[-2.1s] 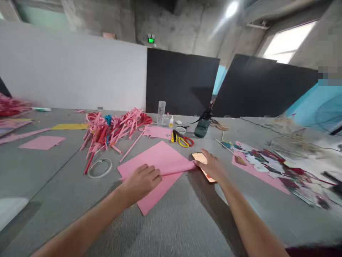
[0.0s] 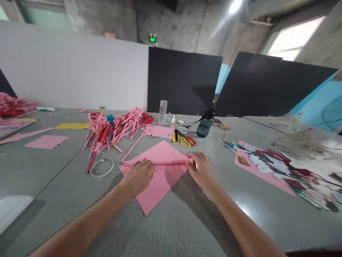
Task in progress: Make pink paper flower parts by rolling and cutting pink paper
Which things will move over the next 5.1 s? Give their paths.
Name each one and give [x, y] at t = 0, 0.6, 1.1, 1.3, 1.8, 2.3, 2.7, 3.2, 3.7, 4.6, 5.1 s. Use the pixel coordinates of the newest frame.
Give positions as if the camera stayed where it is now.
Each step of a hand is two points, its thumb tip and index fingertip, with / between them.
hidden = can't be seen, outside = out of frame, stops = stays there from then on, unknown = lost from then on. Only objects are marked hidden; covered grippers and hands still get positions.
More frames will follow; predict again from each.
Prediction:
smartphone: [204, 171] [204, 171] [206, 163] [206, 162] [206, 163] [206, 163] [206, 163] [205, 163] [208, 163] stops
right hand: [190, 162]/[184, 156] [203, 159]/[209, 153] [203, 164]/[209, 148] [200, 159]/[208, 147] [159, 169]/[157, 168] [161, 172]/[158, 173] [162, 171]/[160, 174] [197, 150]/[194, 151] [201, 157]/[209, 152] [203, 165]/[208, 152] [202, 165]/[208, 152]

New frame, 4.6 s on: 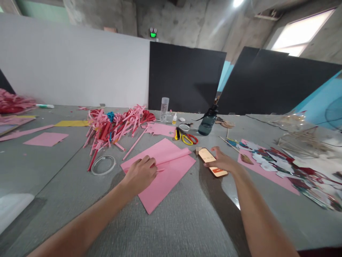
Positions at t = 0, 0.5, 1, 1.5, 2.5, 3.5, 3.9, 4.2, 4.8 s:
partly rolled pink paper sheet: [162, 158] [162, 158] [162, 158] [162, 160] [164, 159] [155, 156] [154, 153] [152, 159] [151, 160]
left hand: [156, 171]/[154, 173] [155, 171]/[154, 173] [156, 171]/[154, 173] [155, 170]/[154, 173] [158, 171]/[159, 172] [143, 158]/[144, 153] [134, 151]/[135, 149] [133, 155]/[134, 153] [132, 153]/[132, 147]
right hand: [206, 163]/[211, 150] [205, 164]/[211, 151] [205, 163]/[210, 150] [196, 151]/[197, 145] [166, 171]/[162, 172] [163, 177]/[162, 179] stops

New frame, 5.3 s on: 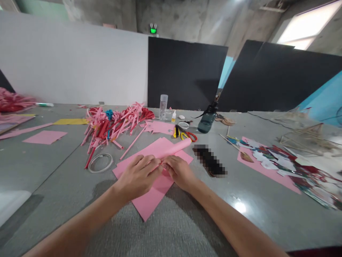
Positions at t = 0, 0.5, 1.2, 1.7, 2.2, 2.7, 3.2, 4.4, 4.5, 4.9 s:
partly rolled pink paper sheet: [162, 155] [160, 159] [161, 161] [160, 158] [159, 159] [158, 160] [158, 161] [160, 162] [159, 161] [159, 164]
smartphone: [209, 160] [209, 160] [209, 160] [219, 155] stops
left hand: [155, 172]/[162, 169] [156, 169]/[154, 169] [154, 172]/[153, 173] [146, 169]/[149, 171] [146, 168]/[150, 169] [150, 168]/[151, 168] [150, 170]/[152, 170] [155, 168]/[156, 169] stops
right hand: [165, 164]/[162, 167] [164, 166]/[161, 168] [169, 163]/[165, 165] [209, 151]/[212, 146] [211, 151]/[213, 145] [180, 151]/[180, 141] [161, 168]/[157, 167] [160, 167]/[161, 168] stops

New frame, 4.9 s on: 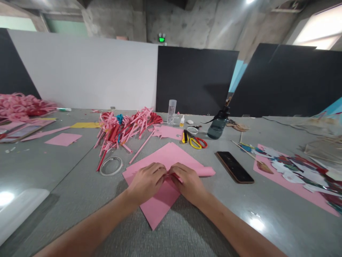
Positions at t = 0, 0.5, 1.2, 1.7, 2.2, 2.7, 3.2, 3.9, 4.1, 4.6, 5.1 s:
left hand: [163, 175]/[166, 175] [164, 176]/[165, 178] [163, 178]/[164, 180] [165, 178]/[163, 180] [163, 176]/[162, 181] [164, 178]/[162, 182] [164, 180]/[162, 184] [159, 184]/[160, 186] [161, 183]/[162, 183] [161, 182]/[161, 185] [158, 184]/[160, 185]

